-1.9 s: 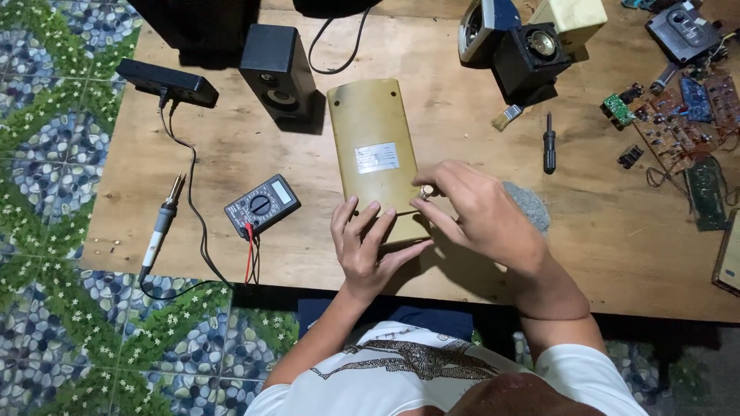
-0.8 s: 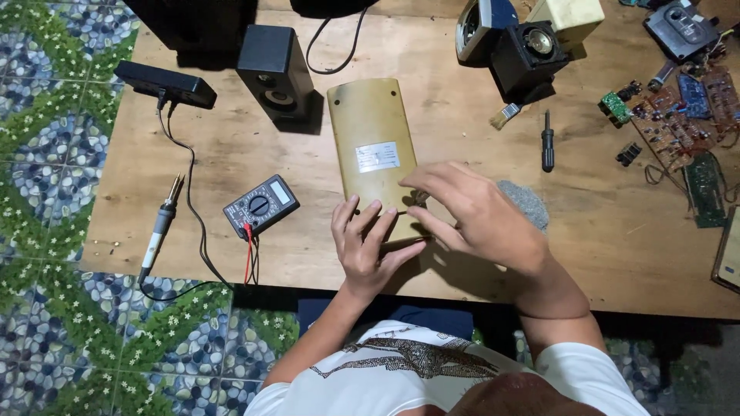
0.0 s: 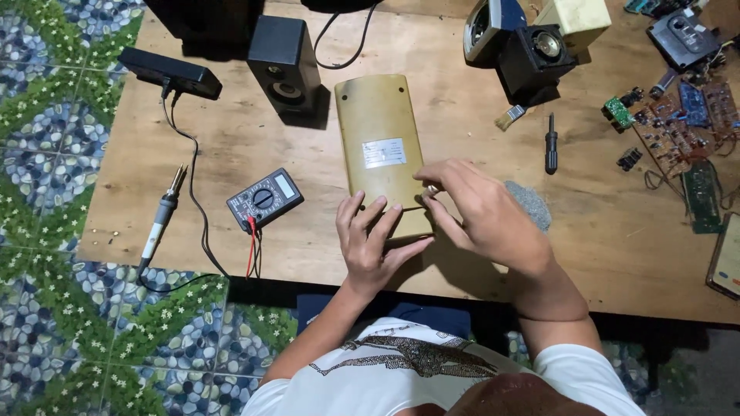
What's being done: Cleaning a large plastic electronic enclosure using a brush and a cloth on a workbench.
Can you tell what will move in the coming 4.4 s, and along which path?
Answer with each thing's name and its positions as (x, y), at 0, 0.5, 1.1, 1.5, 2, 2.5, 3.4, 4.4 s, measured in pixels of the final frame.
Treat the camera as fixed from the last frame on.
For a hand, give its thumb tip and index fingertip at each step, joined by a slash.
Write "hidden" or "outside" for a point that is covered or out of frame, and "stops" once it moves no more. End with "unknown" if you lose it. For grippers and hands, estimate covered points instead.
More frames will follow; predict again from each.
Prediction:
metallic-handled screwdriver: (430, 191) (430, 188) (435, 182) (432, 181) (423, 189) (435, 93) (394, 59) (409, 54)
left hand: (431, 235)/(399, 206) (429, 231)/(402, 200) (431, 229)/(402, 198) (431, 227)/(403, 195) stops
right hand: (426, 200)/(415, 176) (424, 199)/(418, 172) (424, 185)/(428, 174) (424, 186)/(429, 167) (422, 186)/(415, 177) (466, 66)/(474, 37) (388, 61)/(384, 33) (391, 59)/(399, 10)

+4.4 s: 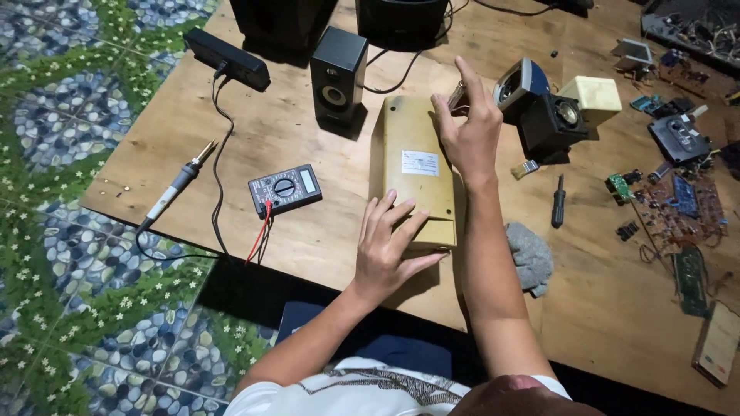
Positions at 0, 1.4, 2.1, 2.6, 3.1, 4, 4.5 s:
left hand: (440, 252)/(425, 212) (438, 245)/(422, 232) (443, 251)/(407, 222) (438, 256)/(357, 206) (438, 256)/(361, 210) (426, 253)/(336, 209) (427, 251)/(358, 209)
right hand: (439, 98)/(459, 58) (446, 93)/(456, 62) (449, 104)/(450, 72) (446, 103)/(448, 68) (443, 97)/(451, 63) (447, 100)/(453, 69) (437, 99)/(462, 59)

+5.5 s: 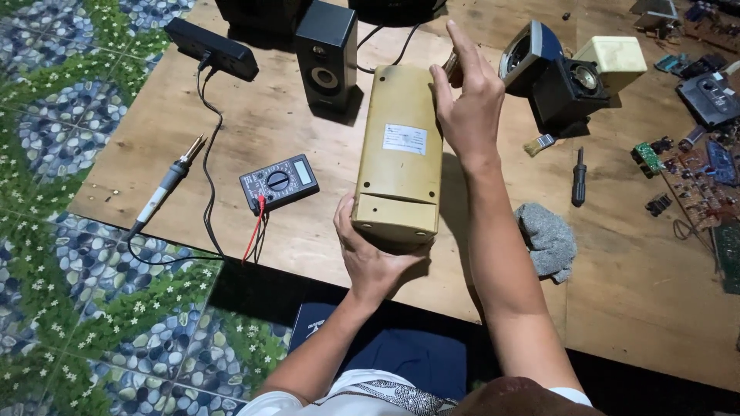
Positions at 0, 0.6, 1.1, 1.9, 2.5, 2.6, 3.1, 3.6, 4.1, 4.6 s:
right hand: (439, 69)/(453, 22) (446, 73)/(473, 10) (447, 73)/(464, 16) (446, 71)/(474, 14) (447, 71)/(451, 32) (442, 71)/(444, 35) (433, 74)/(453, 20) (445, 78)/(463, 31) (448, 72)/(449, 35) (447, 78)/(448, 33)

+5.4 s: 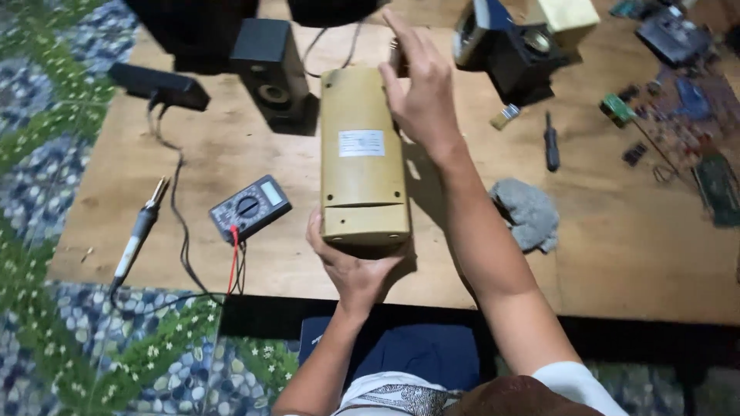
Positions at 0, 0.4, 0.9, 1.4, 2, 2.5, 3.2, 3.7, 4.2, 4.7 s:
metallic-handled screwdriver: (395, 55) (391, 58) (394, 60) (393, 60) (386, 64) (391, 58) (379, 52) stops
right hand: (388, 64)/(389, 12) (383, 66)/(387, 30) (386, 65)/(398, 23) (387, 69)/(398, 29) (372, 73)/(380, 29) (370, 68)/(390, 19) (377, 65)/(369, 20) (377, 67)/(364, 19) (365, 64)/(364, 9) (375, 62)/outside

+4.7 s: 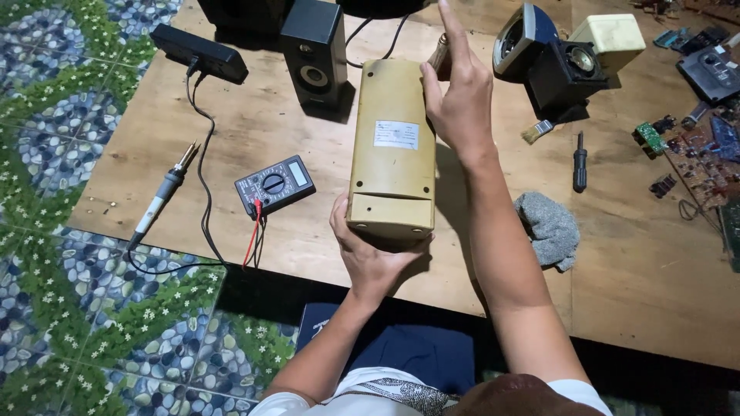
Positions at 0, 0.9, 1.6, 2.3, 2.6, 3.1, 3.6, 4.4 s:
right hand: (431, 64)/(447, 3) (433, 65)/(459, 1) (420, 68)/(434, 11) (430, 60)/(448, 27) (432, 63)/(435, 21) (420, 66)/(446, 12) (419, 68)/(436, 16) (433, 69)/(434, 13)

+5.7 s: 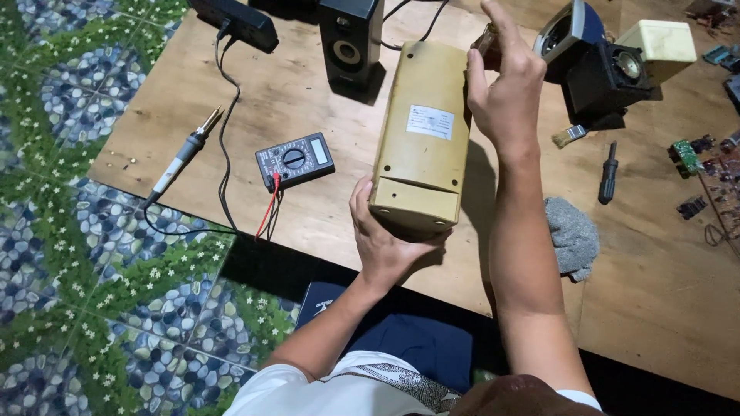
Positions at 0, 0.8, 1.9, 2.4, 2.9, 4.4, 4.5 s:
tan plastic speaker enclosure: (425, 136) (423, 137) (425, 137) (423, 137) (420, 135) (415, 145) (413, 144)
metallic-handled screwdriver: (484, 42) (481, 42) (483, 42) (502, 27) (435, 25) (405, 25) (406, 19)
right hand: (479, 51)/(486, 1) (463, 50)/outside (476, 57)/outside (490, 24)/outside (446, 1)/outside (392, 32)/outside (401, 29)/outside

